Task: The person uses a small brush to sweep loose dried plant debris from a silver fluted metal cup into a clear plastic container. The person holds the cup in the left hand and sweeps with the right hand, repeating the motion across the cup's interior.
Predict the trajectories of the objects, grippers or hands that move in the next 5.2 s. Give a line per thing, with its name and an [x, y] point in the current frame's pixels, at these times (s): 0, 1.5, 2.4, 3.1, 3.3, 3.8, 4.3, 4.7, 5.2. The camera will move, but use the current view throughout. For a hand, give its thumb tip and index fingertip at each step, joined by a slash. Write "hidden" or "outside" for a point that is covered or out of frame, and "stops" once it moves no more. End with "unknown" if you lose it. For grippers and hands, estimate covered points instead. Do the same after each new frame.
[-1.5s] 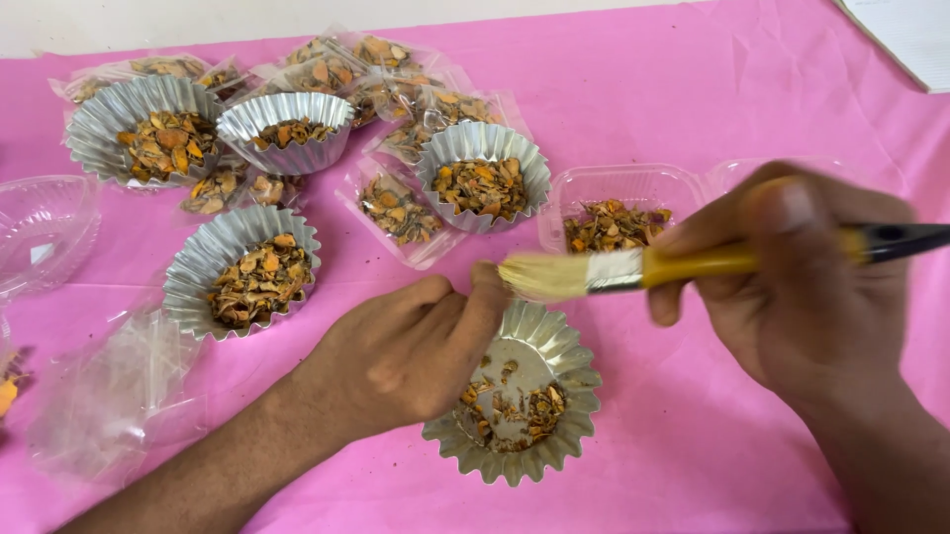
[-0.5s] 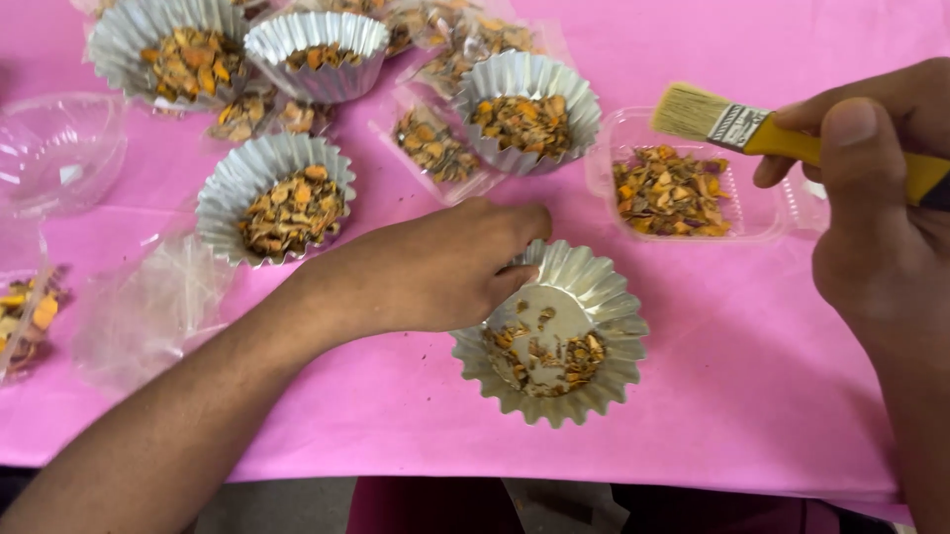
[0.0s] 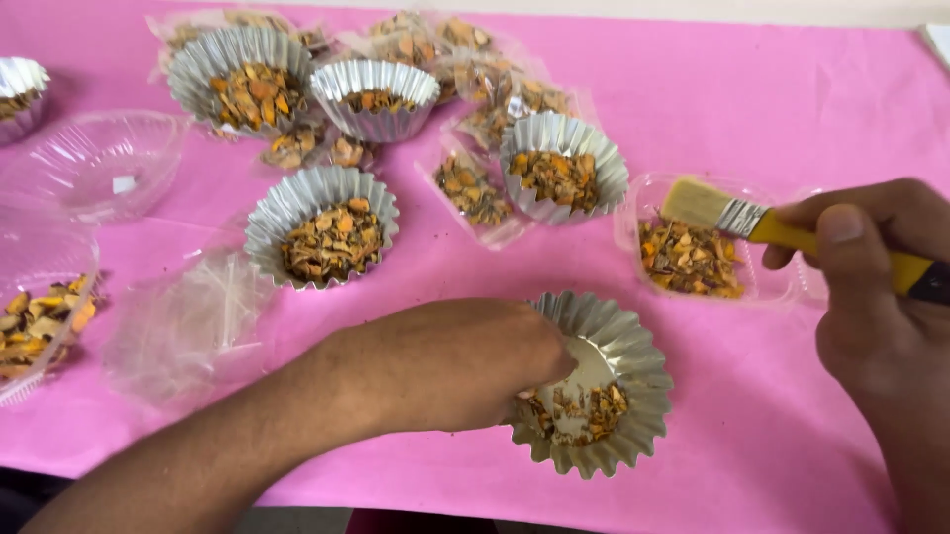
yellow-handled paintbrush: [794, 236] [739, 337] [673, 277] [678, 285] [680, 293] [774, 301] [794, 302] [883, 220] [875, 219]
small dried plant chip: hidden [585, 241] [622, 286] [623, 282] [624, 280] [601, 256] [601, 252] hidden hidden
left hand: [487, 383]/[497, 405] [582, 249]/[588, 257] [618, 288]/[610, 313] [614, 281]/[642, 282] [613, 279]/[622, 295] [601, 256]/[634, 257] [592, 251]/[593, 275] [665, 219]/[652, 246] [644, 271]/[628, 297]
right hand: [837, 206]/[787, 224] [757, 328]/[717, 312] [635, 316]/[631, 277] [633, 303]/[635, 284] [659, 310]/[641, 279] [844, 314]/[781, 283] [904, 302]/[839, 286] [937, 217]/[892, 201] [941, 229]/[879, 205]

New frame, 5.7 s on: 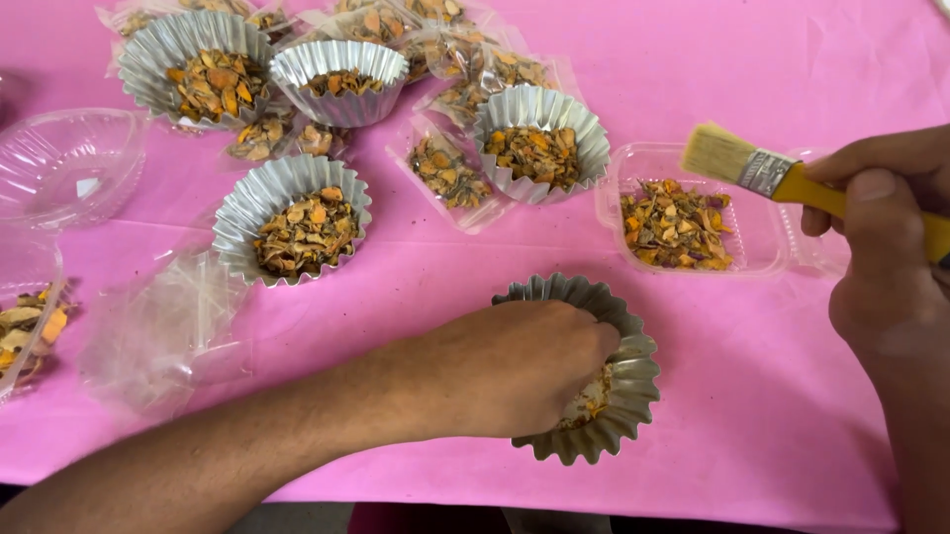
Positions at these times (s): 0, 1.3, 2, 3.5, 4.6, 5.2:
yellow-handled paintbrush: [813, 190] [776, 218] [773, 228] [763, 259] [811, 272] [752, 231]
left hand: [546, 381]/[563, 389] [467, 375]/[498, 395] [490, 348]/[511, 356] [549, 339]/[539, 370] [553, 255]/[553, 265] [560, 265]/[563, 281]
right hand: [873, 181]/[815, 173] [830, 209]/[779, 200] [821, 208]/[779, 201] [838, 225]/[780, 213] [860, 271]/[841, 246] [798, 259]/[769, 222]

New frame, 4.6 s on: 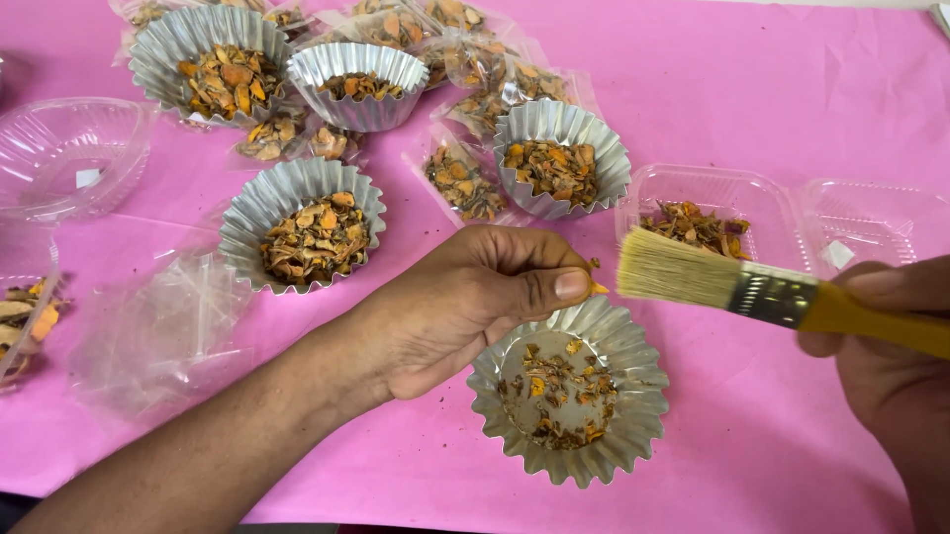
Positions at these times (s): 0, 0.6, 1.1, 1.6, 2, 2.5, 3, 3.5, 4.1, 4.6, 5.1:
yellow-handled paintbrush: [839, 311] [776, 264] [686, 299] [755, 304] [794, 326] [916, 217] [866, 226] [849, 233] [830, 247] [783, 339] [767, 340]
small dried plant chip: [597, 286] [603, 300] [609, 322] [619, 317] [599, 273] hidden hidden hidden hidden hidden hidden
small dried plant chip: hidden hidden hidden hidden hidden hidden hidden hidden [598, 342] [594, 246] [589, 244]
left hand: [582, 284]/[580, 294] [590, 296]/[591, 312] [603, 323]/[589, 348] [607, 321]/[607, 350] [592, 272]/[580, 310] [723, 205]/[700, 233] [575, 295]/[597, 325] [524, 373]/[536, 384] [589, 331]/[582, 355] [593, 244]/[589, 267] [595, 242]/[577, 267]
right hand: [893, 314]/[872, 287] [825, 297]/[793, 255] [645, 338]/[653, 329] [777, 357]/[729, 299] [874, 351]/[810, 288] outside/[920, 183] [900, 214]/[876, 193] [884, 217]/[852, 201] [868, 235]/[839, 217] [848, 344]/[763, 316] [837, 355]/[747, 328]

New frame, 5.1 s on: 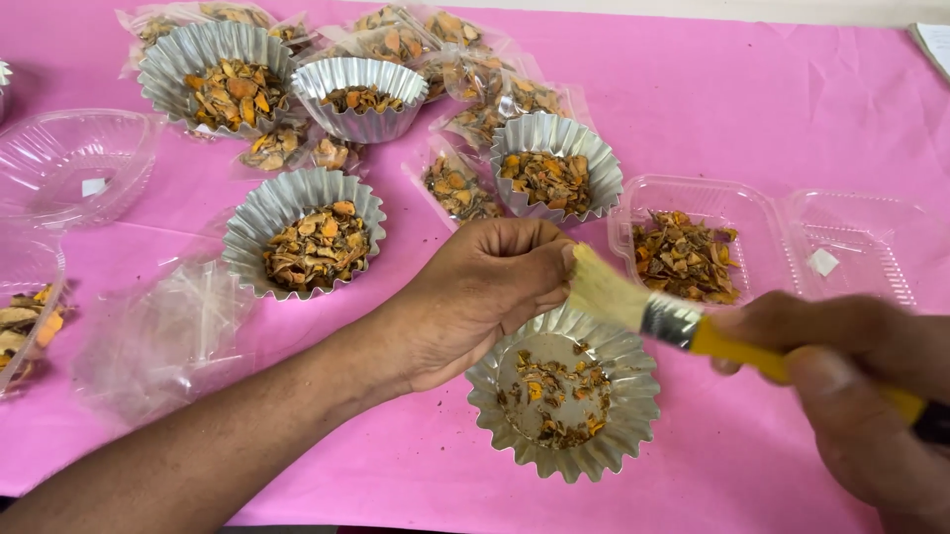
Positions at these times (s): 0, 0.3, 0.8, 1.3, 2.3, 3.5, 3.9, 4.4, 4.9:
yellow-handled paintbrush: [745, 347] [739, 359] [798, 238] [680, 301] [769, 344] [909, 248] [821, 262] [790, 256] [780, 280]
small dried plant chip: [574, 257] [571, 263] [595, 290] [621, 317] [599, 310] hidden hidden hidden hidden
left hand: [580, 255]/[563, 279] [572, 254]/[540, 293] [589, 282]/[534, 309] [602, 300]/[619, 310] [595, 309]/[560, 323] [668, 264]/[651, 283] [561, 333]/[554, 324] [482, 397]/[492, 428] [494, 412]/[503, 429]
right hand: [809, 361]/[726, 336] [809, 365]/[727, 340] [829, 285]/[812, 314] [637, 318]/[638, 310] [832, 368]/[781, 319] [923, 241]/[907, 222] [839, 263]/[820, 233] [830, 275]/[795, 255] [804, 293]/[776, 266]

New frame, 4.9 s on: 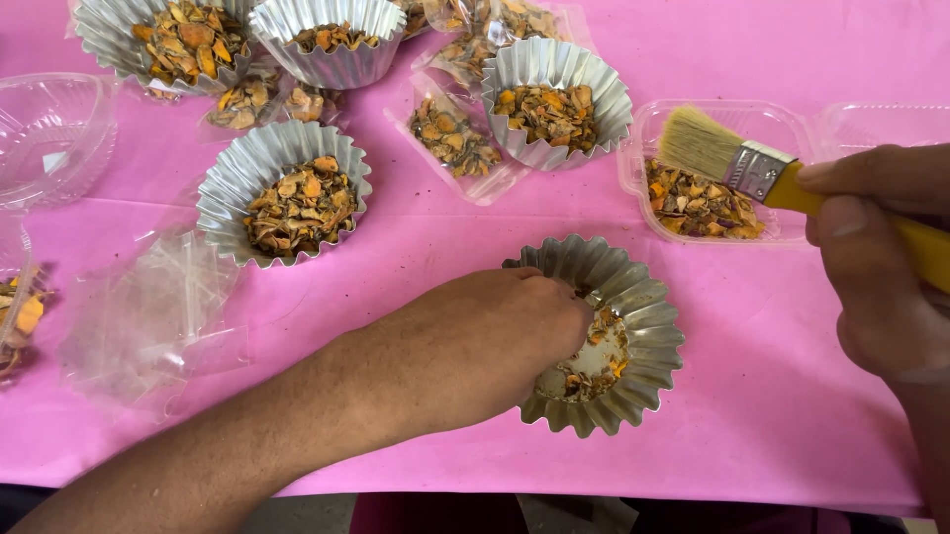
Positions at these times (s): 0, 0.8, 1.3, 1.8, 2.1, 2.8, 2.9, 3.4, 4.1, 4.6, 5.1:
yellow-handled paintbrush: [816, 194] [809, 211] [811, 220] [817, 221] [909, 221] [807, 266] [801, 285] [787, 195] [697, 247] [859, 216] [831, 270]
small dried plant chip: hidden hidden hidden hidden [592, 237] [583, 204] [580, 207] [608, 236] [631, 259] [593, 215] [572, 196]
left hand: [501, 359]/[510, 376] [514, 359]/[516, 373] [521, 310]/[567, 310] [589, 287]/[560, 328] [583, 229]/[580, 248] [583, 190]/[548, 236] [579, 191]/[542, 238] [604, 221]/[602, 246] [620, 248]/[637, 266] [590, 204]/[549, 246] [569, 184]/[546, 226]
right hand: [845, 206]/[812, 179] [828, 220]/[798, 189] [822, 221]/[790, 196] [830, 218]/[816, 194] outside/[943, 184] [837, 266]/[768, 241] [789, 289]/[737, 279] [765, 210]/[741, 177] [640, 280]/[648, 262] outside/[891, 191] [829, 249]/[788, 236]

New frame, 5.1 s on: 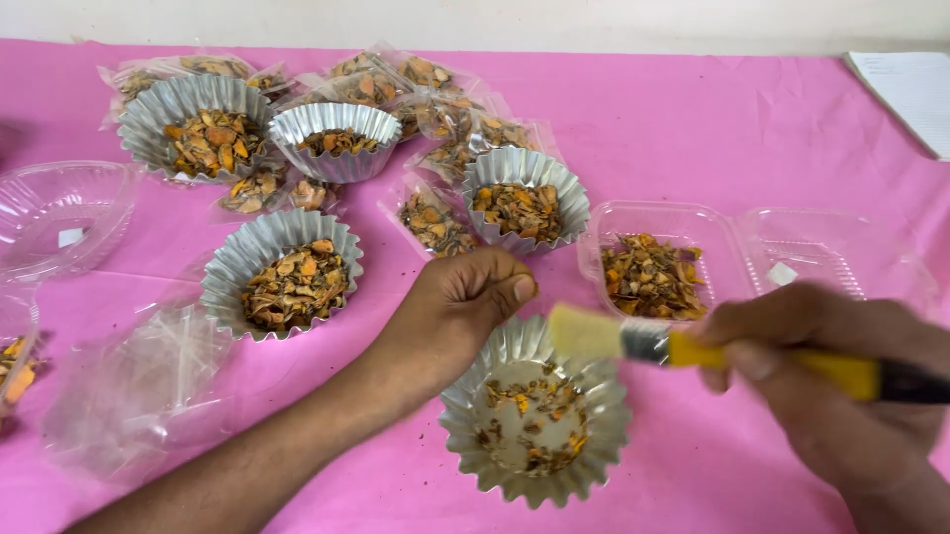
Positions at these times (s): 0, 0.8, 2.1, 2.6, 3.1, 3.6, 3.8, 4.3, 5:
yellow-handled paintbrush: [742, 359] [786, 269] [704, 394] [716, 379] [623, 313] [641, 351] [779, 315] [790, 317] [783, 275]
small dried plant chip: hidden hidden [542, 264] [543, 274] [580, 333] [576, 326] [563, 307] [592, 276] hidden
left hand: [532, 279]/[512, 315] [541, 363]/[534, 395] [529, 273]/[539, 260] [534, 283]/[554, 274] [569, 334]/[593, 334] [567, 320]/[575, 337] [556, 300]/[559, 320] [586, 260]/[575, 294] [522, 399]/[570, 396]
right hand: [739, 342]/[708, 330] [826, 260]/[789, 250] [693, 390]/[665, 358] [723, 391]/[672, 381] [588, 345]/[583, 313] [601, 361]/[601, 333] [810, 318]/[780, 278] [800, 319]/[775, 294] [797, 281]/[777, 238]

